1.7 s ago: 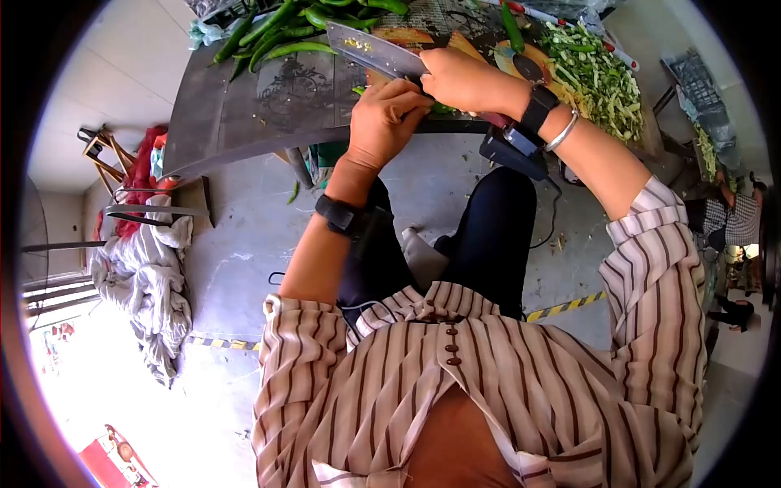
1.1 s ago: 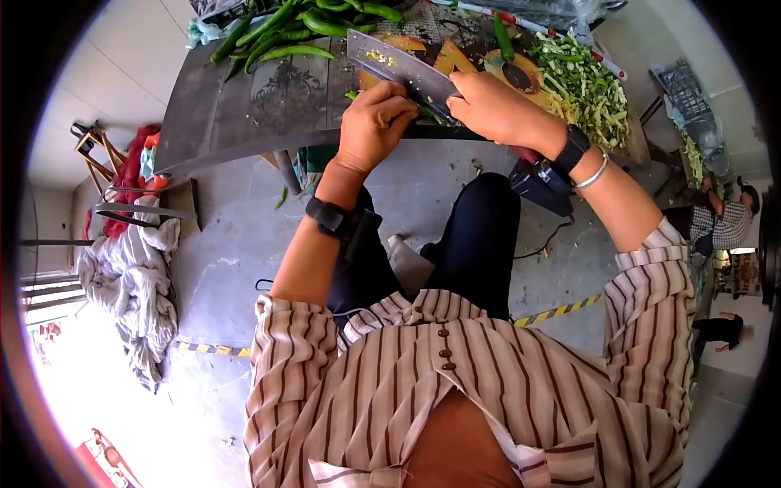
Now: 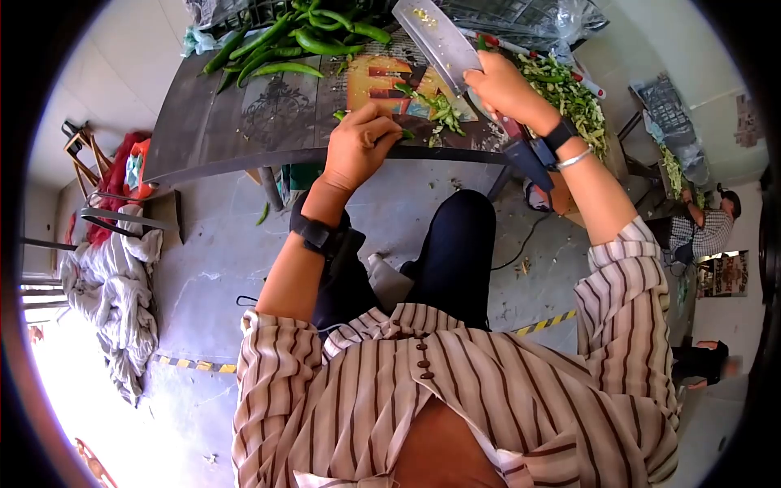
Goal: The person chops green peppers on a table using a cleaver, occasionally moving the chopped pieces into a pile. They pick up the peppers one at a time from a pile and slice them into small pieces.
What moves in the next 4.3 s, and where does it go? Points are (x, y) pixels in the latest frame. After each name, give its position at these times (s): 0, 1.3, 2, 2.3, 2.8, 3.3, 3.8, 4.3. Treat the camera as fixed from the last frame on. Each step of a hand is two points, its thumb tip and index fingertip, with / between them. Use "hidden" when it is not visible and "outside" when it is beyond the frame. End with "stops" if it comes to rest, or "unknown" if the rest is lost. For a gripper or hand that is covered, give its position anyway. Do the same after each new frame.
steel cleaver with wooden handle: (447, 49) (464, 95) (422, 138) (421, 137) (445, 117) (469, 116) (463, 117) (463, 116)
short green pepper piece: (403, 133) (395, 126) (374, 128) (374, 128) (389, 122) (389, 118) (390, 123) (381, 119)
long green pepper half: hidden hidden (365, 89) (284, 52) (305, 92) stops
left hand: (398, 135)/(394, 132) (384, 133)/(391, 117) (368, 102)/(363, 86) (294, 63)/(287, 50) (376, 122)/(380, 100) (373, 119)/(374, 111) (372, 128)/(378, 120) (361, 111)/(371, 95)
right hand: (464, 75)/(464, 77) (485, 124)/(480, 123) (439, 168)/(440, 167) (438, 167)/(440, 166) (456, 148)/(460, 150) (477, 150)/(480, 154) stops

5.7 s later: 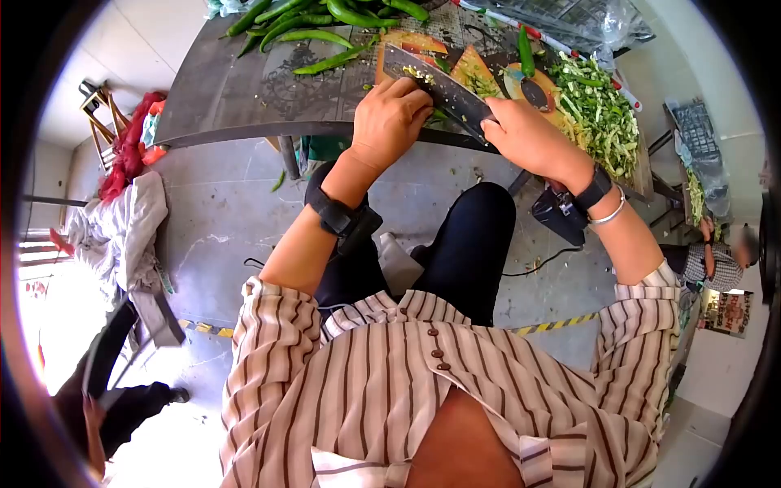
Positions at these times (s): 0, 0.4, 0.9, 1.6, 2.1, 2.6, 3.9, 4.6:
steel cleaver with wooden handle: (444, 94) (430, 79) (429, 56) (433, 88) (416, 73) (439, 81) (416, 70) (424, 78)
right hand: (485, 124)/(493, 121) (466, 106)/(480, 109) (456, 85)/(465, 93) (471, 111)/(487, 118) (449, 96)/(456, 97) (475, 110)/(487, 110) (450, 101)/(464, 100) (457, 103)/(466, 107)

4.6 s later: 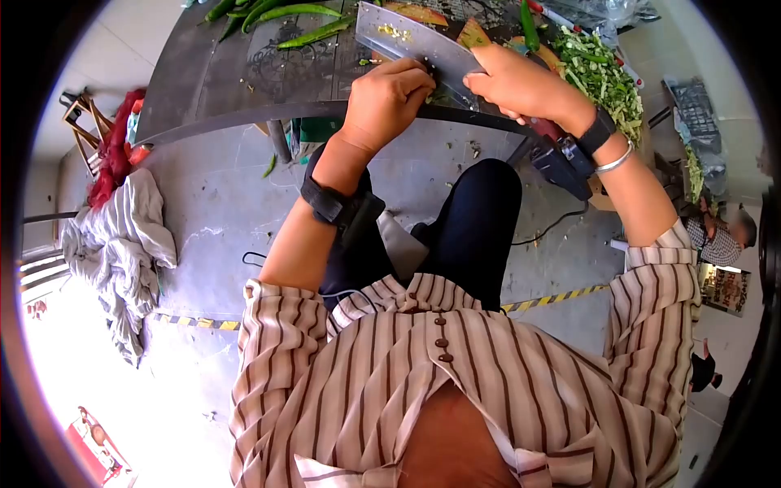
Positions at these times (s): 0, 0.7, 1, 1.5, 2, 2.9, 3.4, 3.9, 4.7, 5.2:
steel cleaver with wooden handle: (425, 52) (490, 36) (455, 90) (552, 58) (557, 126) (552, 149) (524, 143) (422, 111) (501, 92) (561, 94)
short green pepper piece: (433, 96) (444, 75) hidden hidden hidden hidden hidden hidden hidden hidden
long green pepper half: (315, 35) (315, 35) (315, 35) (315, 35) (315, 35) (315, 35) (315, 35) (281, 14) (379, 50) (435, 65)
bunch of sliced green pepper strips: hidden (460, 76) (475, 71) (497, 64) (492, 58) stops
left hand: (427, 86)/(427, 84) (401, 63)/(407, 53) (367, 78)/(377, 63) (345, 49)/(352, 24) (413, 57)/(421, 36) (469, 31)/(485, 18) (307, 36)/(309, 8) (271, 30)/(269, 18) (357, 64)/(362, 47) (417, 66)/(431, 48)
right hand: (462, 78)/(471, 82) (516, 72)/(515, 75) (487, 121)/(484, 122) (565, 92)/(556, 82) (558, 154)/(559, 159) (555, 177)/(553, 182) (534, 178)/(536, 187) (440, 151)/(440, 155) (509, 116)/(512, 121) (566, 125)/(563, 129)

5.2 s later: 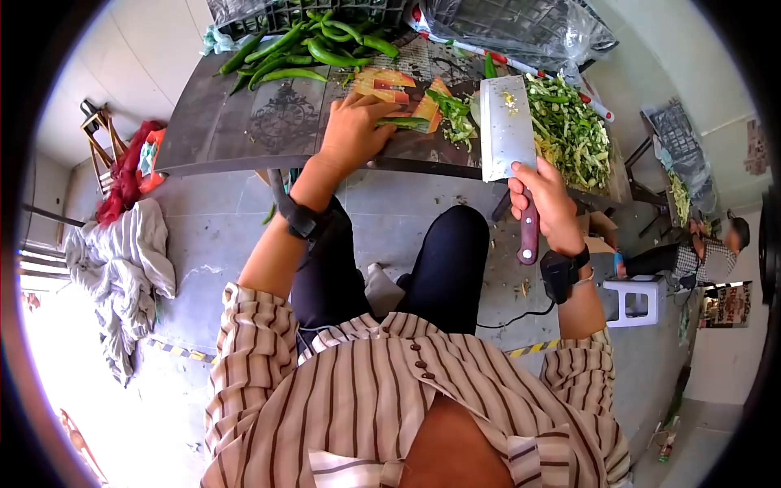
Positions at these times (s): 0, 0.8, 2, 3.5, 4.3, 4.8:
steel cleaver with wooden handle: (509, 137) (470, 126) (441, 121) (401, 110) (411, 116) (386, 89)
long green pepper half: (400, 123) (411, 132) (413, 139) (417, 141) (409, 146) (405, 144)
left hand: (386, 125)/(397, 108) (402, 130)/(409, 118) (405, 143)/(410, 135) (407, 142)/(408, 139) stops
right hand: (515, 164)/(514, 168) (481, 165)/(486, 170) (468, 157)/(476, 158) (435, 141)/(444, 142) (443, 144)/(457, 144) (414, 115)/(427, 116)

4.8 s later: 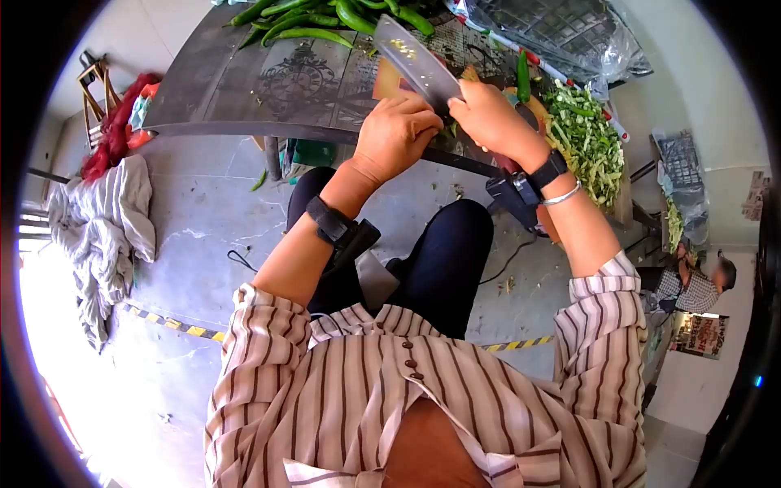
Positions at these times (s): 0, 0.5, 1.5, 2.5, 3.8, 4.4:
steel cleaver with wooden handle: (422, 68) (441, 101) (468, 74) (414, 71) (421, 74) (428, 93)
long green pepper half: (442, 134) (441, 138) (438, 130) (437, 131) (430, 121) (429, 124)
left hand: (431, 131)/(435, 128) (431, 131)/(434, 127) (431, 125)/(432, 121) (429, 123)/(430, 121) (415, 117)/(418, 113) (418, 118)/(419, 115)
right hand: (449, 102)/(460, 105) (474, 136)/(484, 143) (488, 112)/(498, 121) (445, 104)/(458, 109) (451, 108)/(459, 115) (462, 126)/(475, 127)

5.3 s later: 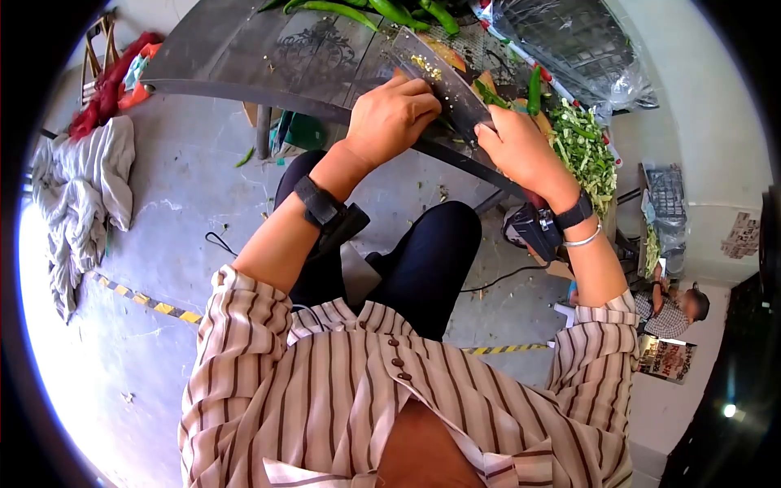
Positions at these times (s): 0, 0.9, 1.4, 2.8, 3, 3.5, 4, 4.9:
steel cleaver with wooden handle: (445, 90) (439, 81) (446, 60) (429, 56) (443, 61) (417, 63) (428, 71) (435, 78)
long green pepper half: (443, 123) (441, 120) (440, 118) (439, 112) (436, 112) (429, 115) (432, 113) (427, 117)
right hand: (476, 128)/(488, 132) (471, 123)/(483, 127) (473, 105)/(482, 114) (450, 90)/(461, 95) (470, 99)/(475, 101) (452, 104)/(462, 106) (460, 105)/(472, 111) (463, 114)/(467, 121)

